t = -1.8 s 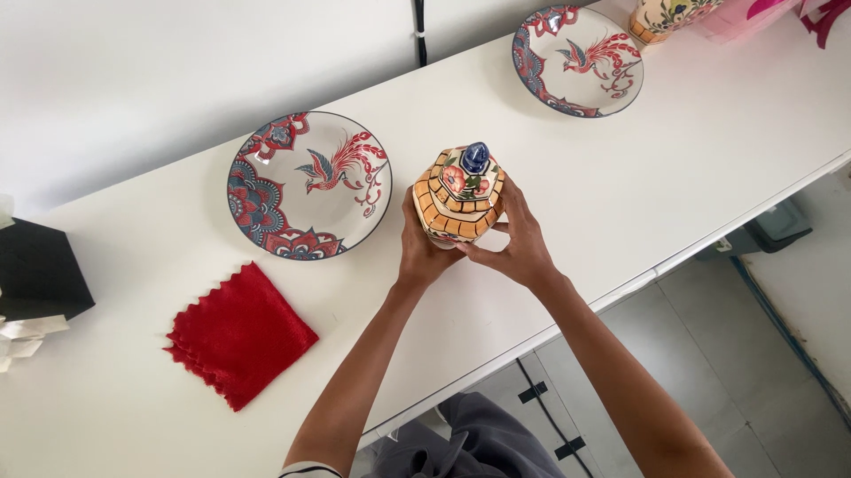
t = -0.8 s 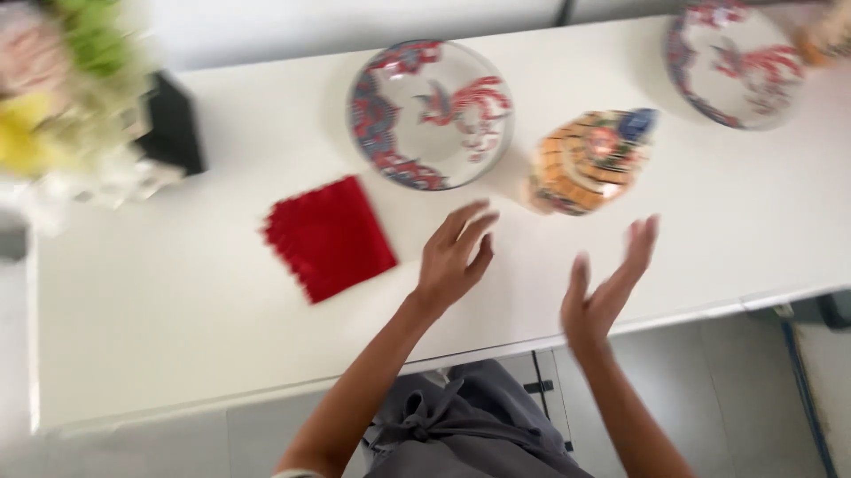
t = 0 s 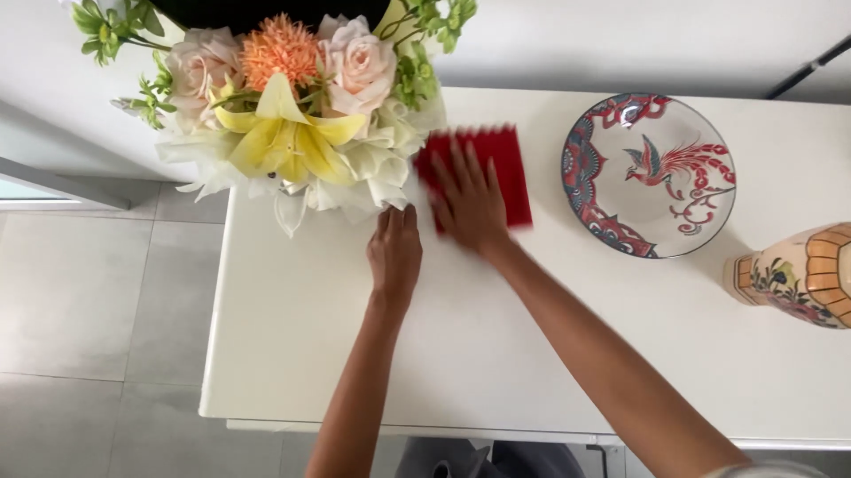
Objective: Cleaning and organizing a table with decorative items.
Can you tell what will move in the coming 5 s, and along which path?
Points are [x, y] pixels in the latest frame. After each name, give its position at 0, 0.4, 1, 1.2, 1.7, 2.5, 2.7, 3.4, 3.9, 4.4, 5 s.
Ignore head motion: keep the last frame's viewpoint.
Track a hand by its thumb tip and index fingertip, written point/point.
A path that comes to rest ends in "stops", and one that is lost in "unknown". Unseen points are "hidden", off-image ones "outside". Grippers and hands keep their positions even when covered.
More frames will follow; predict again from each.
red cloth with zigzag edges: [473, 179] [472, 126] [473, 143] [507, 155] [495, 192] [473, 244] [522, 320] [487, 272] [520, 274] [520, 311] [458, 299]
left hand: [404, 226]/[407, 213] [406, 229]/[411, 218] [404, 232]/[409, 212] [405, 231]/[409, 210] [406, 220]/[409, 212] [358, 240]/[361, 206] [320, 279]/[310, 251] [351, 322]/[334, 298] [348, 330]/[334, 306] [342, 338]/[326, 314] [343, 338]/[331, 313]
right hand: [433, 196]/[438, 154] [427, 142]/[432, 101] [437, 167]/[439, 126] [468, 165]/[468, 130] [458, 204]/[455, 168] [438, 263]/[433, 222] [489, 338]/[489, 293] [453, 278]/[457, 239] [483, 271]/[490, 236] [475, 316]/[472, 275] [418, 312]/[418, 273]

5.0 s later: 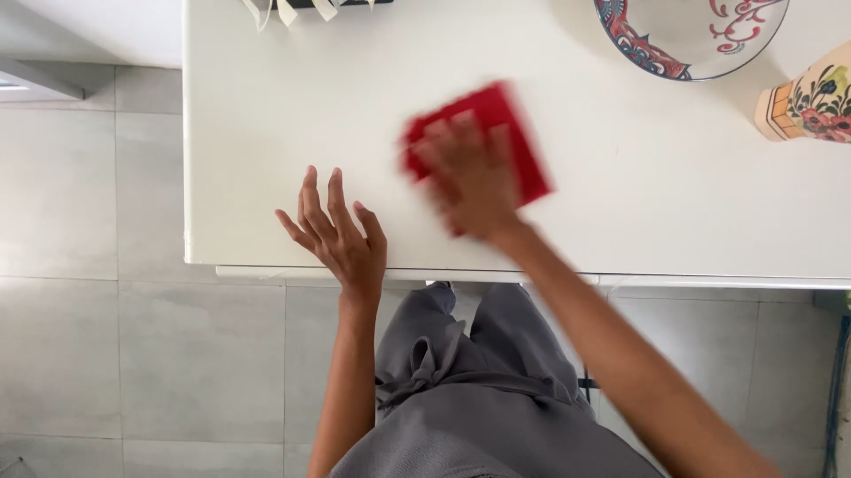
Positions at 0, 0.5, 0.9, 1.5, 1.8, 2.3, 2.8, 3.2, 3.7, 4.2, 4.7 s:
red cloth with zigzag edges: [476, 157] [515, 121] [533, 210] [508, 215] [468, 122] [561, 157] [551, 179] [476, 224] [460, 216] [425, 180] [405, 139]
left hand: [350, 203]/[335, 172] [347, 208]/[335, 179] [340, 209]/[323, 179] [347, 205]/[324, 177] [349, 201]/[327, 173] [345, 206]/[330, 182] [352, 211]/[346, 186] [351, 210]/[346, 187] [353, 209]/[348, 185] [347, 211]/[342, 190] [269, 261]/[245, 244]
right hand: [429, 183]/[426, 142] [467, 129]/[471, 84] [495, 238]/[482, 199] [473, 265]/[452, 227] [418, 152]/[412, 102] [512, 167]/[512, 124] [505, 199]/[493, 161] [440, 265]/[421, 229] [424, 252]/[406, 214] [385, 224]/[369, 178] [365, 171]/[352, 125]

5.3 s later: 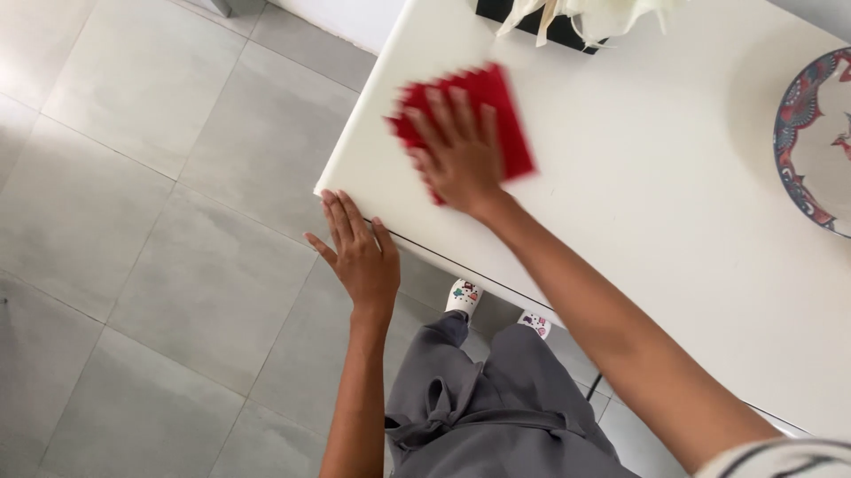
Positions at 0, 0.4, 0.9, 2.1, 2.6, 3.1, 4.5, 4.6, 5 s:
red cloth with zigzag edges: [461, 133] [490, 160] [620, 279] [643, 286] [734, 269] [652, 190] [686, 65] [689, 32] [712, 91]
left hand: [371, 219]/[336, 194] [373, 224]/[333, 196] [530, 238]/[508, 193] [532, 225]/[515, 183] [534, 229]/[524, 187] [618, 148]/[617, 111] [593, 130]/[603, 109] [589, 133]/[602, 108] [585, 126]/[587, 96]
right hand: [415, 151]/[414, 108] [444, 190]/[437, 145] [565, 285]/[570, 244] [587, 287]/[603, 246] [682, 257]/[712, 220] [593, 197]/[608, 152] [630, 64]/[644, 27] [635, 27]/outside [660, 87]/[686, 44]

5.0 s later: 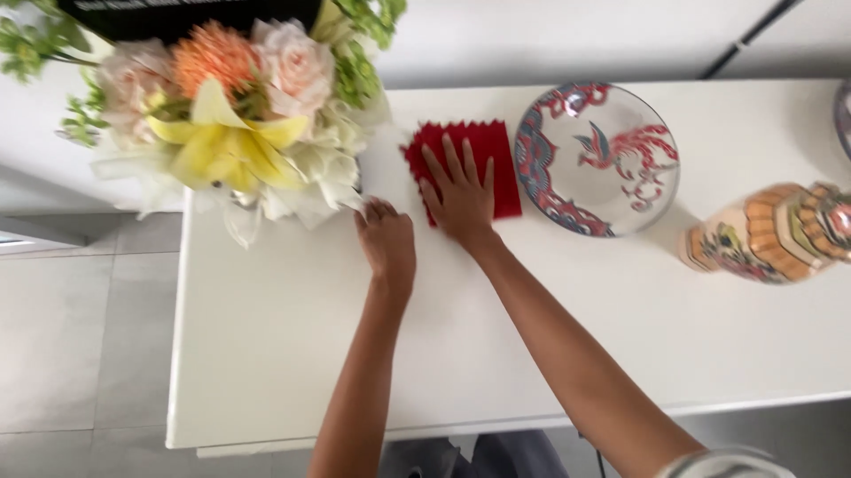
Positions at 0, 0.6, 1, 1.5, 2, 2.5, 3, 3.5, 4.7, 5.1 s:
red cloth with zigzag edges: [463, 170] [611, 293] [493, 331] [533, 324] [490, 335] [495, 319] [542, 346] [470, 349] [460, 327] [600, 292]
left hand: [392, 225]/[382, 202] [414, 307]/[394, 272] [398, 323]/[376, 291] [402, 324]/[384, 292] [395, 323]/[373, 294] [393, 326]/[369, 295] stops
right hand: [424, 181]/[426, 145] [559, 292]/[570, 255] [450, 361]/[444, 322] [478, 337]/[488, 297] [531, 327]/[539, 313] [509, 387]/[503, 357] [500, 353]/[502, 315] [421, 367]/[424, 321] [411, 351]/[409, 305] [554, 277]/[573, 244]

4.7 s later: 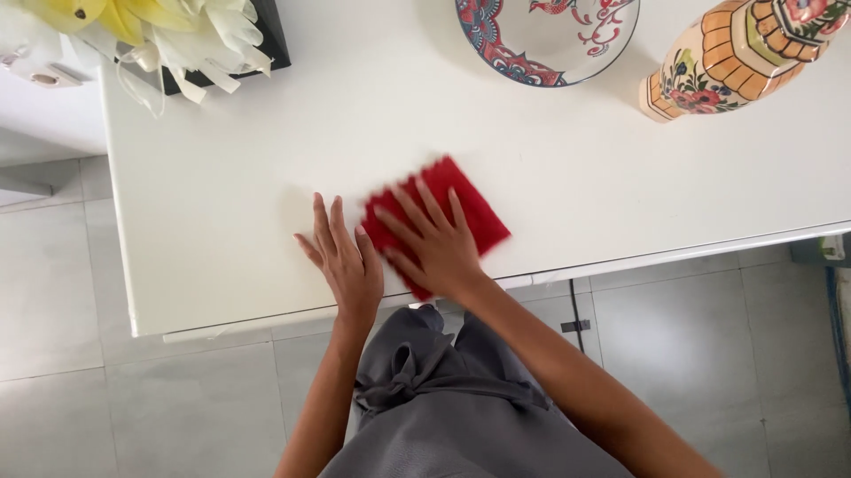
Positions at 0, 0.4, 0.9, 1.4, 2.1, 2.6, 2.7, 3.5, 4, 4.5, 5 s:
red cloth with zigzag edges: [433, 226] [572, 175] [578, 221] [493, 239] [567, 218] [527, 232] [588, 215] [611, 200] [497, 232] [504, 250] [540, 247]
left hand: [357, 229]/[339, 199] [359, 229]/[340, 198] [358, 225]/[341, 197] [368, 227]/[352, 200] [376, 231]/[370, 205] [370, 235]/[357, 204] [365, 235]/[351, 204] [362, 210]/[346, 177] [392, 220]/[383, 192] [407, 239]/[394, 211] [377, 252]/[361, 228]
right hand: [386, 255]/[379, 209] [525, 167]/[543, 129] [529, 231]/[534, 188] [447, 270]/[437, 226] [519, 228]/[528, 184] [482, 263]/[475, 218] [538, 223]/[549, 179] [560, 204]/[572, 160] [473, 282]/[447, 246] [486, 307]/[454, 279] [530, 301]/[496, 278]

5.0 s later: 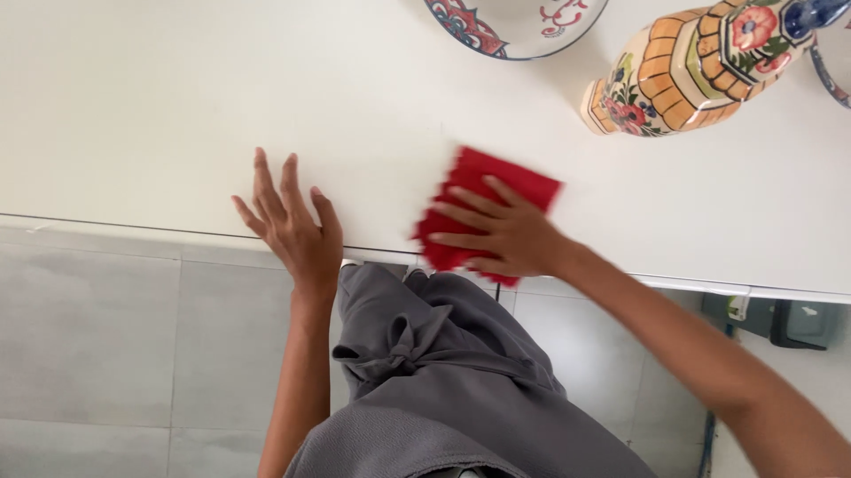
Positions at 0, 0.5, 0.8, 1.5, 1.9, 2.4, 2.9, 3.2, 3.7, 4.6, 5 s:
red cloth with zigzag edges: [488, 215] [377, 183] [500, 174] [407, 77] [424, 146] outside outside outside outside [386, 171] [440, 82]
left hand: [308, 189]/[292, 157] [324, 192]/[306, 159] [335, 180]/[318, 149] [337, 126]/[320, 92] [304, 69]/[305, 41] [299, 77]/[307, 80] [293, 66]/[303, 17] [291, 79]/[296, 19] [296, 75]/outside [288, 79]/[255, 9] [254, 136]/[227, 84]
right hand: [468, 270]/[436, 240] [340, 236]/[321, 195] [453, 203]/[452, 151] [365, 125]/[358, 69] [388, 202]/[374, 154] outside [324, 7]/outside outside outside [345, 215]/[338, 167] [381, 115]/[391, 65]

